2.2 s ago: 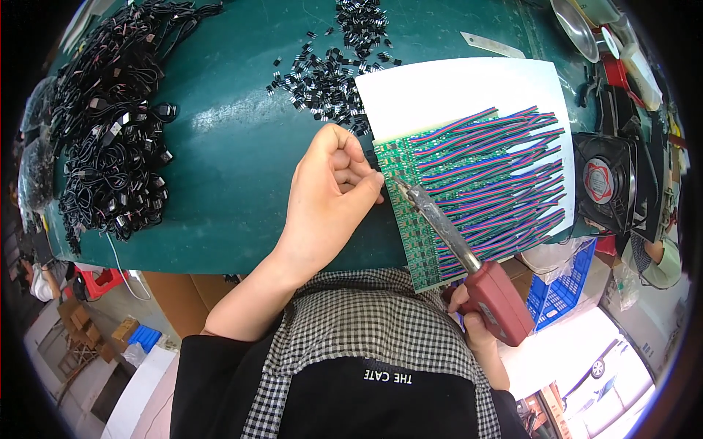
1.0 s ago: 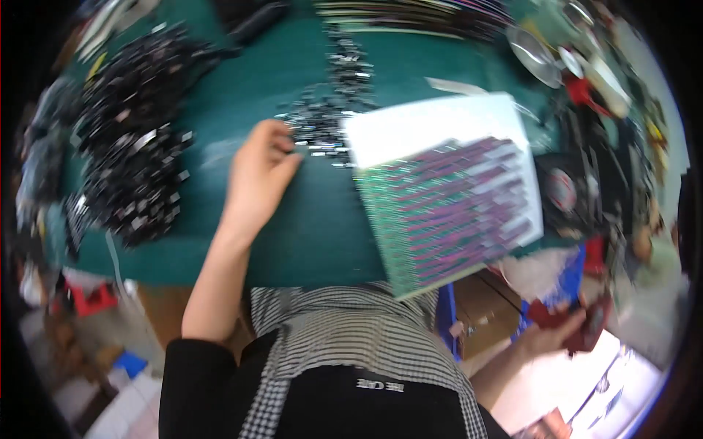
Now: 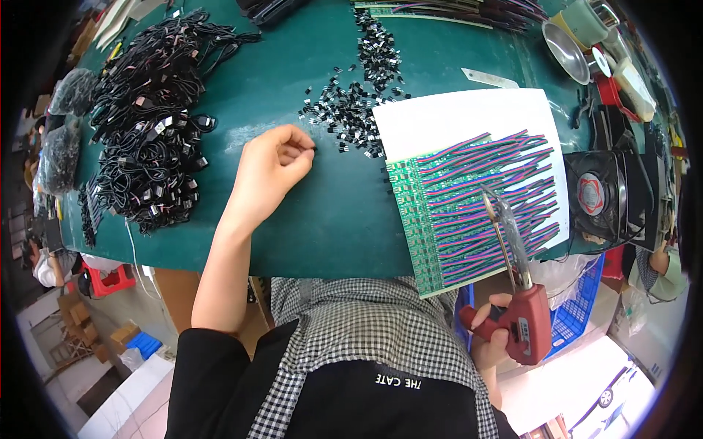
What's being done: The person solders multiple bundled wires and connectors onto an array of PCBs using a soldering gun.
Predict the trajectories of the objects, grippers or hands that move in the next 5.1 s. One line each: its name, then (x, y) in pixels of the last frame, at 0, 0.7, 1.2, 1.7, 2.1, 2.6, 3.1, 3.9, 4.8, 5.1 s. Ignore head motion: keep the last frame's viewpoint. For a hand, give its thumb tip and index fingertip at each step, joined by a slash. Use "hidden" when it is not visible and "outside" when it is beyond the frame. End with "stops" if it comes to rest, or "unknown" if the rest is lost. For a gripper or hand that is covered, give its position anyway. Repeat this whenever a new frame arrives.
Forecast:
red soldering gun: (526, 302) (517, 293) (512, 289) (515, 285) (511, 263) (498, 282) (494, 303) (480, 298) (479, 302) (476, 302)
small black three-pin component: (313, 149) (356, 186) (382, 200) (418, 233) (451, 305) (447, 304) (394, 215) (395, 203) stops
left hand: (308, 155)/(308, 151) (346, 185)/(350, 177) (377, 198)/(381, 194) (408, 241)/(415, 228) (439, 309)/(451, 299) (441, 306)/(441, 297) (385, 215)/(387, 221) (389, 203)/(387, 209) stops
right hand: (503, 338)/(506, 296) (497, 334)/(488, 287) (492, 330)/(480, 282) (492, 330)/(480, 283) (451, 306)/(471, 272) (442, 309)/(457, 291) (453, 327)/(463, 302) (446, 322)/(456, 296) (442, 335)/(465, 294) (441, 335)/(464, 294)

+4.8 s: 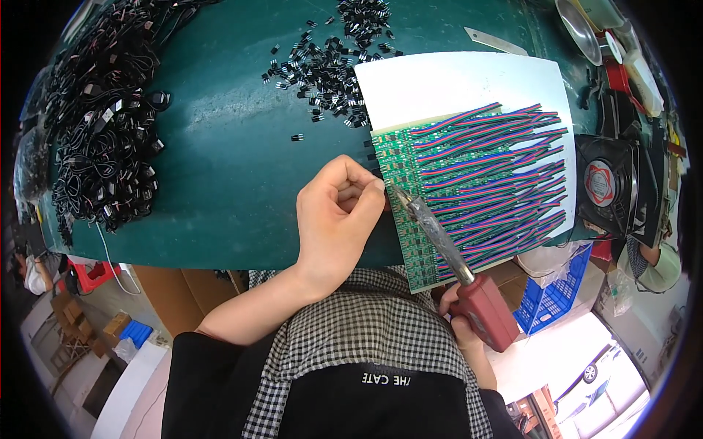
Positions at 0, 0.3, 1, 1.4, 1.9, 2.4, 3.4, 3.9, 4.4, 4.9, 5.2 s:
red soldering gun: (475, 289) (471, 289) (490, 290) (489, 290) (482, 293) (473, 289) (471, 292) (497, 293) stops
small black three-pin component: (297, 137) (297, 137) (297, 137) (334, 158) (386, 198) (387, 195) (388, 194) (386, 194) (386, 194) hidden hidden
small black three-pin component: hidden hidden hidden hidden hidden hidden hidden hidden (333, 132) (389, 212) (383, 212)
left hand: (377, 183)/(375, 190) (378, 181)/(374, 190) (321, 150)/(304, 138) (329, 156)/(324, 153) (378, 195)/(372, 184) (379, 193)/(363, 178) (380, 193)/(362, 181) (344, 148)/(325, 128) (326, 134)/(324, 128) (381, 209)/(387, 204) (376, 209)/(377, 203)
right hand: (434, 323)/(460, 278) (433, 322)/(458, 279) (466, 322)/(459, 289) (460, 330)/(459, 283) (461, 324)/(454, 291) (439, 327)/(463, 280) (438, 326)/(460, 284) (474, 334)/(466, 285) stops

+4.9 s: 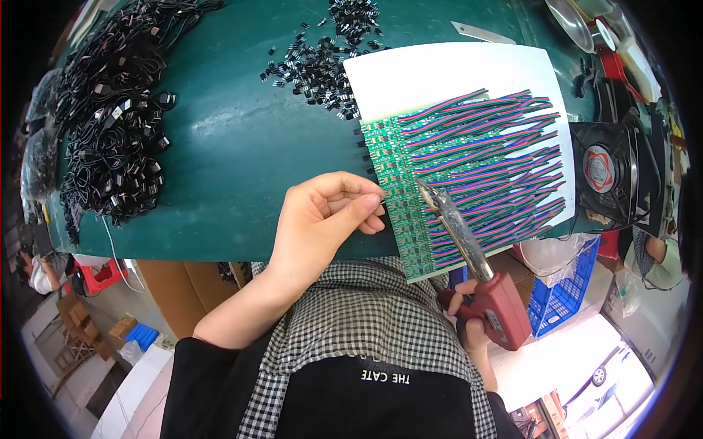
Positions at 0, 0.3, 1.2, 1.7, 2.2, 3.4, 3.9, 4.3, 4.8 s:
red soldering gun: (492, 288) (493, 287) (478, 292) (474, 289) (477, 291) (496, 290) (492, 295) (486, 294) (477, 294)
small black three-pin component: hidden hidden hidden hidden hidden (286, 79) (376, 214) (383, 204) (385, 205)
left hand: (373, 197)/(380, 192) (368, 196)/(370, 191) (378, 193)/(358, 167) (378, 193)/(360, 165) (378, 195)/(361, 166) (281, 83)/(271, 78) (364, 209)/(371, 202) (376, 205)/(365, 192) (379, 204)/(363, 185)
right hand: (470, 328)/(461, 282) (470, 328)/(460, 285) (444, 332)/(465, 283) (441, 328)/(462, 283) (442, 332)/(460, 287) (476, 331)/(467, 282) (473, 334)/(458, 295) (465, 330)/(453, 297) (448, 332)/(459, 294)

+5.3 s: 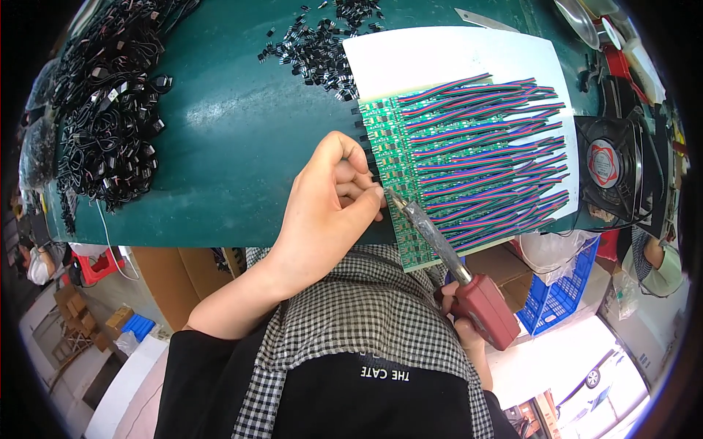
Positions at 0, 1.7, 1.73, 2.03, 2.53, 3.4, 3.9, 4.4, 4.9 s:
red soldering gun: (472, 289) (492, 294) (497, 298) (571, 365) (581, 327) (528, 291) (512, 254) (510, 279) (480, 294)
small black three-pin component: hidden hidden hidden hidden hidden (387, 216) (433, 280) (399, 242) (387, 199)
left hand: (377, 190)/(361, 170) (382, 191)/(367, 169) (383, 192)/(368, 169) (359, 184)/(347, 163) (270, 83)/(257, 59) (380, 216)/(376, 208) (431, 287)/(429, 271) (394, 247)/(394, 247) (378, 204)/(379, 214)
right hand: (440, 324)/(459, 283) (448, 320)/(457, 294) (447, 320)/(456, 298) (539, 377)/(563, 329) (569, 333)/(583, 313) (476, 319)/(499, 278) (429, 288)/(448, 262) (441, 304)/(458, 278) (444, 323)/(449, 302)

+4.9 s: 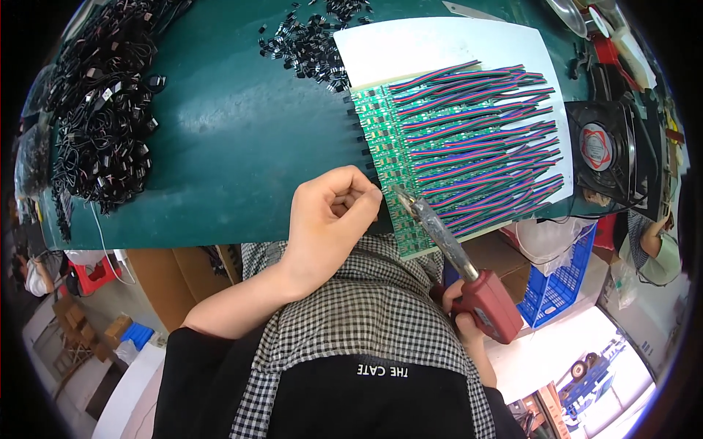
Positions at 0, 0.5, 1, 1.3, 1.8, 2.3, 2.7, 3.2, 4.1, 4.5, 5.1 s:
red soldering gun: (480, 284) (470, 287) (475, 291) (471, 290) (498, 291) (494, 286) (483, 291) (473, 290) (469, 293) (470, 294) (498, 293)
small black three-pin component: hidden hidden hidden hidden hidden (263, 49) (385, 215) (385, 202) stops
left hand: (374, 194)/(375, 204) (374, 196)/(374, 205) (376, 194)/(375, 204) (376, 195)/(376, 203) (377, 192)/(372, 195) (259, 56)/(259, 51) (376, 214)/(374, 209) (377, 202)/(363, 187) (379, 201)/(363, 187) unknown
right hand: (445, 315)/(449, 294) (434, 322)/(448, 286) (437, 327)/(449, 291) (434, 323)/(450, 287) (477, 330)/(467, 281) (474, 325)/(468, 280) (456, 326)/(451, 293) (438, 326)/(452, 288) (440, 327)/(453, 288) (438, 331)/(454, 290) (472, 328)/(468, 286)

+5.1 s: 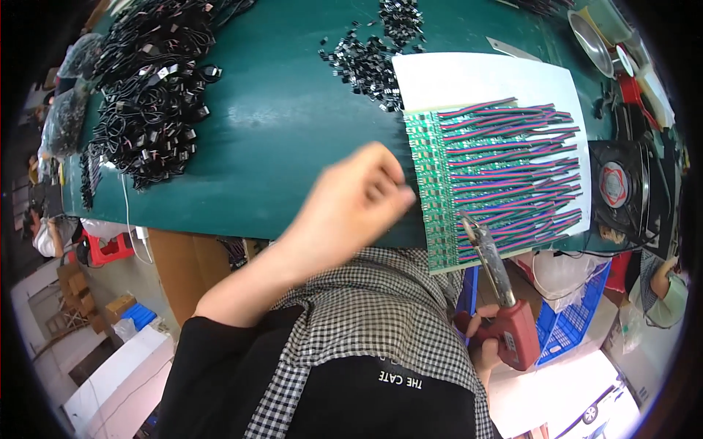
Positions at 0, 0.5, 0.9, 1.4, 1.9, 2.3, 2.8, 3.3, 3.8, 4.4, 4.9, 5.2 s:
red soldering gun: (511, 314) (510, 310) (509, 313) (500, 317) (490, 317) (486, 316) (482, 318) (484, 318) (485, 317) (516, 316) (510, 316) (503, 322)
small black three-pin component: hidden (342, 69) (318, 82) (416, 233) (418, 227) (418, 226) (418, 226) (418, 227) (419, 227) (419, 226) (419, 226) hidden
small black three-pin component: hidden hidden hidden hidden hidden hidden hidden hidden hidden hidden (337, 66) (409, 230)
left hand: (398, 192)/(389, 175) (331, 70)/(331, 62) (308, 85)/(313, 78) (406, 237)/(407, 224) (410, 227)/(396, 205) (411, 226)/(399, 211) (411, 227)/(401, 212) (412, 227)/(399, 212) (410, 227)/(401, 211) (352, 130)/(345, 111) (335, 73)/(337, 70) (400, 224)/(404, 222)
right hand: (484, 345)/(483, 306) (486, 347)/(481, 301) (484, 353)/(480, 306) (467, 341)/(472, 316) (459, 349)/(465, 317) (454, 349)/(465, 314) (450, 350)/(466, 314) (451, 352)/(471, 314) (454, 348)/(474, 313) (494, 347)/(490, 307) (487, 351)/(483, 309) (479, 356)/(478, 314)

